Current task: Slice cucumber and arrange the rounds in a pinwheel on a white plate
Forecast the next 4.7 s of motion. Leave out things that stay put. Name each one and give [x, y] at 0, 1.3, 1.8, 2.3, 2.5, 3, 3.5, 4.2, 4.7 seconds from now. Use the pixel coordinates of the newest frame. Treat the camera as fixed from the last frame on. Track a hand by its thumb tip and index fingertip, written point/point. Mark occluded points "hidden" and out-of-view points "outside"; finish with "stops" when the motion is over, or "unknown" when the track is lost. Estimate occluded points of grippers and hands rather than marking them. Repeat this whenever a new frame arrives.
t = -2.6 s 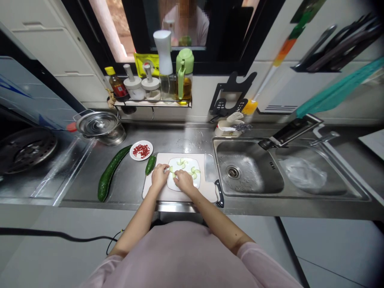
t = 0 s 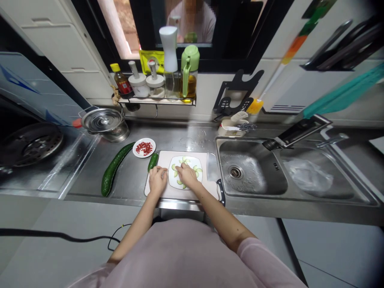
pale green cucumber slice: [163, 170] [159, 170] [159, 171] [160, 171] [161, 171] [163, 173] [172, 167] [176, 161] [174, 157]
left hand: [164, 173]/[166, 170] [159, 172]/[159, 168] [160, 173]/[156, 168] [160, 174]/[158, 169] [161, 174]/[159, 169] [161, 175]/[160, 172] [171, 167]/[167, 162] [173, 155]/[175, 155] [175, 157]/[171, 149]
right hand: [179, 171]/[176, 170] [178, 176]/[177, 174] [177, 175]/[177, 174] [178, 174]/[177, 173] [179, 174]/[178, 172] [182, 178]/[180, 177] [180, 167]/[178, 162] [180, 158]/[178, 159] [178, 158]/[178, 161]

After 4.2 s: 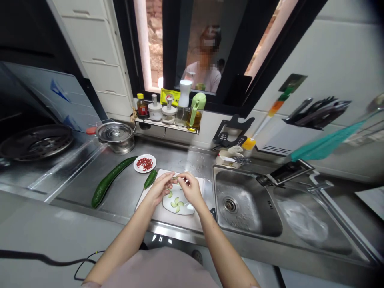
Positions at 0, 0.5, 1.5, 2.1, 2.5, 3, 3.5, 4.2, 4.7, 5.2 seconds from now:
pale green cucumber slice: [175, 179] [174, 175] [176, 181] [175, 181] [169, 184] stops
left hand: [174, 174]/[175, 174] [175, 175]/[172, 168] [179, 183]/[177, 177] [175, 182]/[172, 179] [169, 185]/[167, 181] [165, 187]/[165, 186] [164, 190]/[164, 187] [164, 190]/[165, 188] [164, 189]/[165, 187] [167, 189]/[167, 189]
right hand: [179, 177]/[177, 178] [178, 177]/[177, 179] [178, 185]/[181, 188] [176, 185]/[179, 187] [171, 185]/[175, 186] [171, 187]/[173, 187] stops

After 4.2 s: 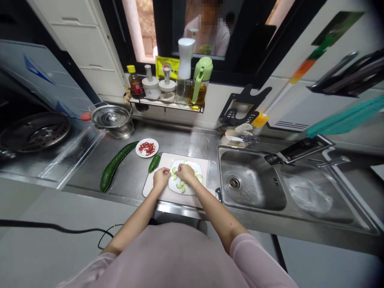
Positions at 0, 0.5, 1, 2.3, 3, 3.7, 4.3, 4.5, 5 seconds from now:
left hand: [169, 174]/[170, 171] [169, 173]/[170, 171] [172, 173]/[172, 173] [174, 172]/[175, 173] [174, 172]/[175, 172] [165, 173]/[164, 171] [163, 170]/[162, 169] [162, 168]/[161, 168] [150, 157]/[150, 157]
right hand: [177, 172]/[178, 171] [177, 172]/[179, 171] [178, 172]/[179, 171] [177, 168]/[179, 167] [180, 169]/[181, 169] [211, 174]/[210, 175] [216, 186]/[214, 186] [217, 186]/[216, 187] [215, 182]/[216, 183]

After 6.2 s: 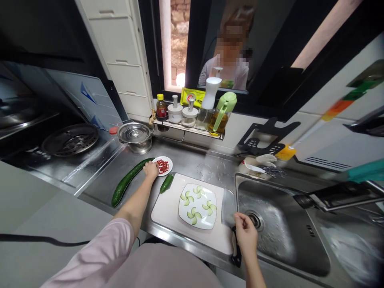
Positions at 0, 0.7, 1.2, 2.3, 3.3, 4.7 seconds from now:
small red chili piece: hidden [187, 184] [201, 189] [198, 189] [199, 191] [200, 192]
left hand: [158, 166]/[158, 167] [186, 184]/[187, 183] [201, 192]/[202, 187] [194, 188]/[196, 186] [197, 190]/[198, 190] [179, 181]/[178, 180]
right hand: [236, 214]/[236, 215] [212, 201]/[211, 201] [205, 192]/[202, 191] [203, 191]/[201, 193] [202, 192]/[201, 192] [207, 193]/[204, 193]

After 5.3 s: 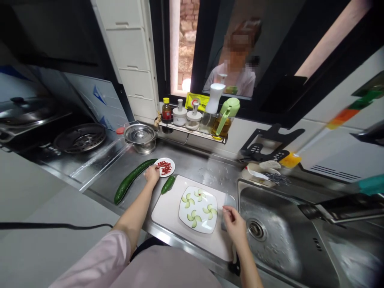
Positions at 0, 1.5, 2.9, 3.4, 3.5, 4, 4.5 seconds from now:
small red chili piece: hidden [191, 183] [200, 197] [207, 208] [209, 209] stops
left hand: [158, 169]/[160, 168] [190, 182]/[191, 183] [199, 201]/[199, 200] [207, 208]/[206, 208] stops
right hand: [224, 209]/[222, 209] [217, 209]/[215, 210] [218, 208]/[216, 208] [213, 211]/[212, 212] stops

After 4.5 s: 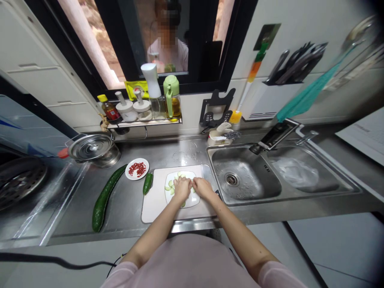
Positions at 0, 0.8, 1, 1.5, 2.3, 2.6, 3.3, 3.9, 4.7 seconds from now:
small red chili piece: hidden hidden hidden hidden hidden hidden [131, 171] [130, 171] [166, 175]
left hand: [190, 183]/[190, 185] [187, 181]/[188, 183] [181, 178]/[182, 179] [165, 174]/[166, 173] [136, 175]/[138, 174] [136, 173]/[137, 174] [133, 172]/[134, 170] [134, 170]/[133, 170] [165, 176]/[166, 176]
right hand: [194, 184]/[194, 185] [198, 184]/[197, 184] [201, 183]/[200, 184] [201, 182]/[201, 185] [203, 185]/[203, 187] [203, 186]/[204, 189] [203, 187]/[204, 190] [204, 189]/[204, 191] [182, 181]/[181, 181]

